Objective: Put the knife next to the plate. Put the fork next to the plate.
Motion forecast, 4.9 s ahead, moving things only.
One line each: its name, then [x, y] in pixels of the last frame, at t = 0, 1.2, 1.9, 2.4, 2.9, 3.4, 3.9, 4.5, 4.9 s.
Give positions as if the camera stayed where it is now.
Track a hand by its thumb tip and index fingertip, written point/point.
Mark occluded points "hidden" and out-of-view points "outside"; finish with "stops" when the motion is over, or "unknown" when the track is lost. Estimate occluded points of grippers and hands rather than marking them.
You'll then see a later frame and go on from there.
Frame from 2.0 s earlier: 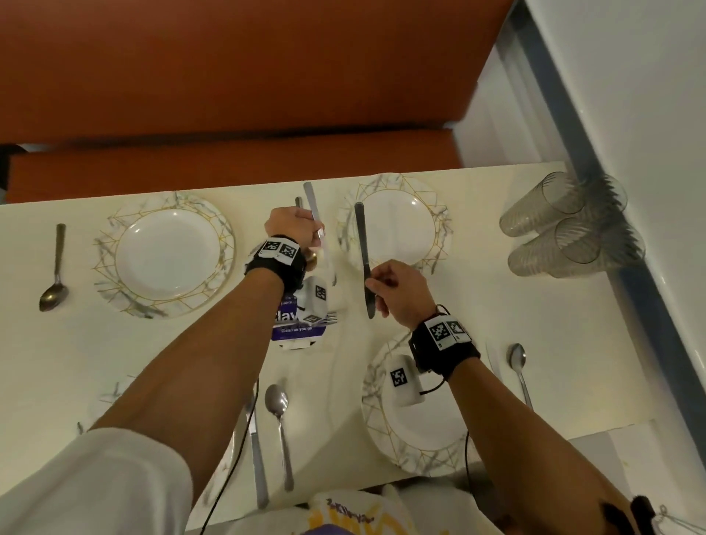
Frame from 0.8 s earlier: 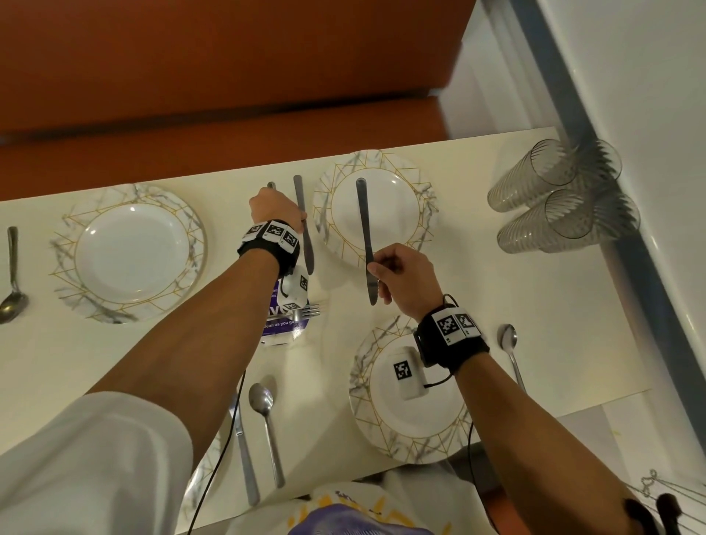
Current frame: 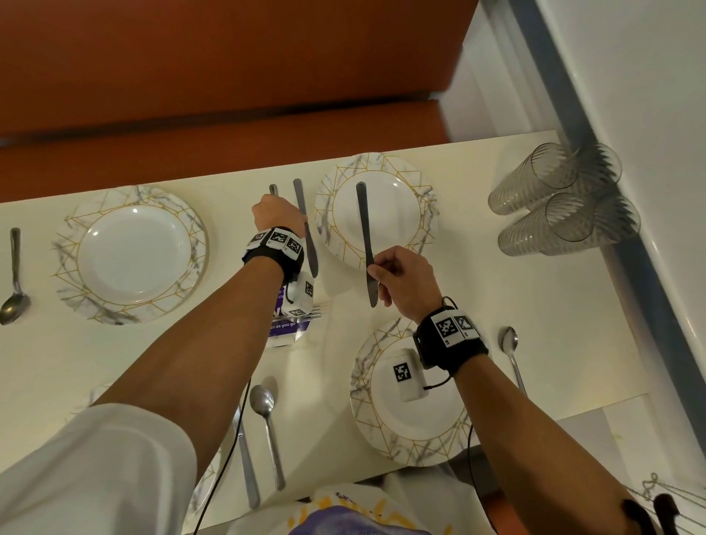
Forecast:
silver table knife: [367, 244] [176, 307] [16, 283] [59, 269] [45, 274] stops
silver fork: [293, 318] [293, 318] [293, 318] [293, 318] [293, 318] [293, 318] [277, 315] [277, 309] [231, 310]
left hand: [303, 221]/[289, 217] [175, 312]/[171, 292] [13, 286]/[15, 281] [57, 265]/[50, 270] [47, 273]/[29, 274] [24, 260]/[30, 263] [219, 309]/[222, 311] [259, 326]/[263, 320] [217, 344]/[214, 339]
right hand: [373, 267]/[377, 267] [230, 341]/[217, 342] [145, 345]/[128, 346] [140, 319]/[123, 318] [147, 318]/[134, 316] [181, 323]/[166, 320] [296, 316]/[307, 301] [306, 306]/[307, 307] [224, 305]/[234, 295]

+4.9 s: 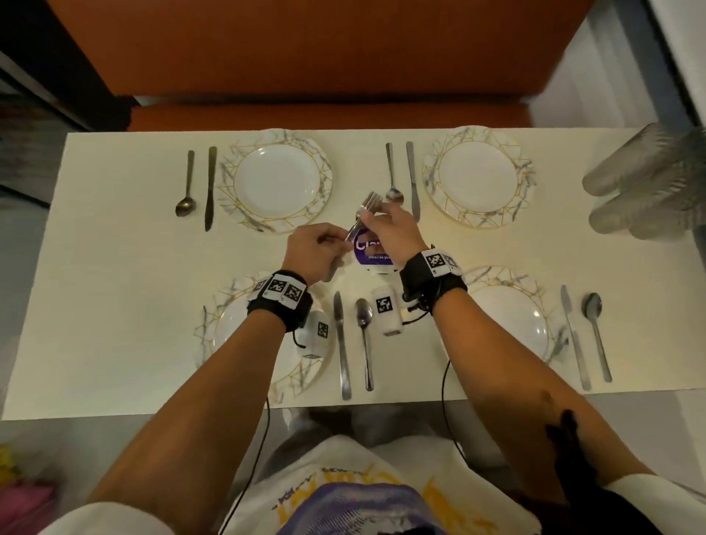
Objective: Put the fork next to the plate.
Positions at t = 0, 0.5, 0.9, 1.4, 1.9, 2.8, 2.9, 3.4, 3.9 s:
silver fork: hidden [235, 292] [169, 322] [178, 343] [176, 348] [183, 348] stops
silver fork: hidden hidden hidden hidden hidden hidden hidden [427, 313] [426, 332]
silver fork: [355, 229] [244, 285] [221, 311] [238, 320] [243, 324] [396, 308] [418, 311] [468, 307] [478, 310]
left hand: [350, 246]/[348, 241] [241, 290]/[239, 288] [171, 320]/[178, 320] [173, 344]/[180, 348] [170, 348]/[174, 353] [394, 314]/[388, 303] [412, 313]/[411, 302] [428, 318]/[427, 314] [423, 332]/[426, 335]
right hand: [363, 213]/[367, 211] [248, 269]/[251, 264] [221, 294]/[225, 286] [241, 301]/[238, 296] [245, 305]/[244, 300] [391, 289]/[394, 284] [412, 289]/[413, 284] [461, 287]/[461, 286] [475, 292]/[472, 286]

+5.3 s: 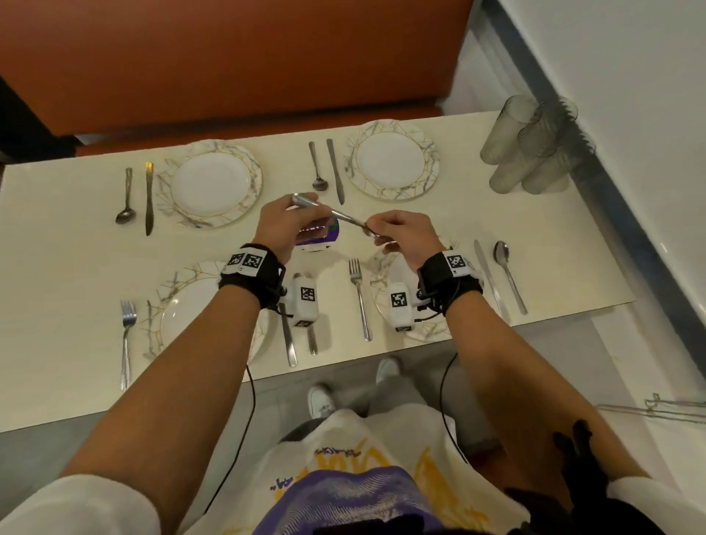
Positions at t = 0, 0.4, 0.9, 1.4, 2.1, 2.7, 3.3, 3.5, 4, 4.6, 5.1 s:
silver fork: hidden hidden [441, 147] [445, 161] [440, 155] stops
silver fork: [342, 216] [368, 192] [400, 166] [399, 171] [396, 173] [392, 174] [333, 187] [293, 195] [279, 182] [273, 180] [271, 176]
left hand: [330, 214]/[321, 206] [365, 174]/[361, 171] [404, 140]/[398, 140] [405, 146]/[399, 148] [402, 148]/[397, 152] [394, 148]/[391, 152] [324, 161]/[323, 166] [276, 175]/[282, 185] [239, 233]/[246, 235] [249, 237]/[256, 239] [247, 229]/[254, 231]
right hand: [373, 223]/[372, 224] [375, 201]/[375, 204] [441, 156]/[441, 157] [451, 170]/[448, 173] [445, 161]/[447, 166] [450, 138]/[448, 143] [339, 194]/[340, 191] [298, 203]/[299, 201] [279, 185]/[278, 189] [269, 182]/[276, 188] [276, 177]/[277, 186]

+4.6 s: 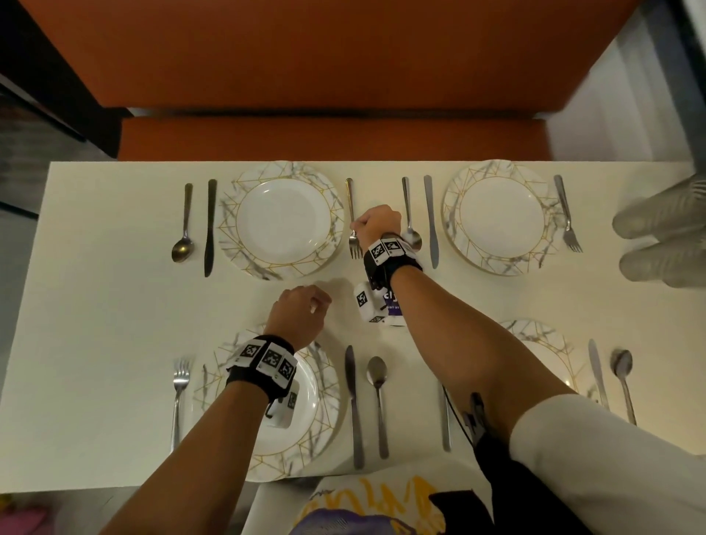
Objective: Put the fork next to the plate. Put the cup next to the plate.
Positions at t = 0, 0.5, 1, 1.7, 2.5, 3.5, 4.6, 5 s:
ribbed clear glass: [663, 257] [663, 257] [663, 257] [668, 245] [651, 254] [325, 265] [215, 280] [212, 282]
ribbed clear glass: [689, 269] [689, 269] [689, 269] [691, 248] [677, 253] [396, 266] [326, 293] [328, 301]
left hand: [325, 302]/[332, 305] [325, 295]/[331, 296] [399, 269]/[405, 265] outside outside [375, 287]/[311, 245] [226, 303]/[180, 264] [233, 307]/[173, 260]
right hand: [350, 223]/[356, 229] [363, 223]/[362, 234] [444, 246]/[434, 242] outside outside [409, 319]/[431, 251] [294, 321]/[318, 274] [295, 324]/[323, 278]

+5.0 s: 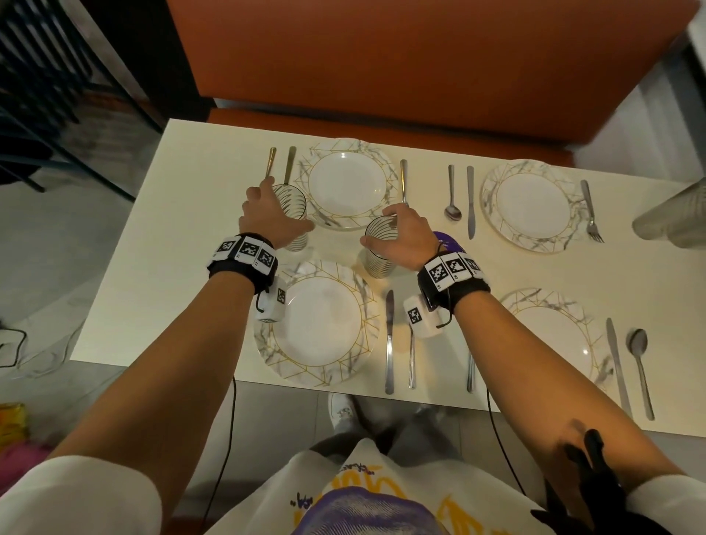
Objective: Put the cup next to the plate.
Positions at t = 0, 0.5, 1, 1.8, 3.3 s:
ribbed clear glass: [667, 212] [667, 212] [667, 212] [673, 205] [503, 237]
ribbed clear glass: [691, 229] [691, 229] [691, 229] [697, 216] [603, 275]
left hand: [311, 224]/[270, 183] [404, 187]/[368, 148] [672, 193]/[664, 172] outside [547, 256]/[517, 208]
right hand: [361, 239]/[384, 214] [464, 210]/[471, 200] outside outside [637, 290]/[667, 255]

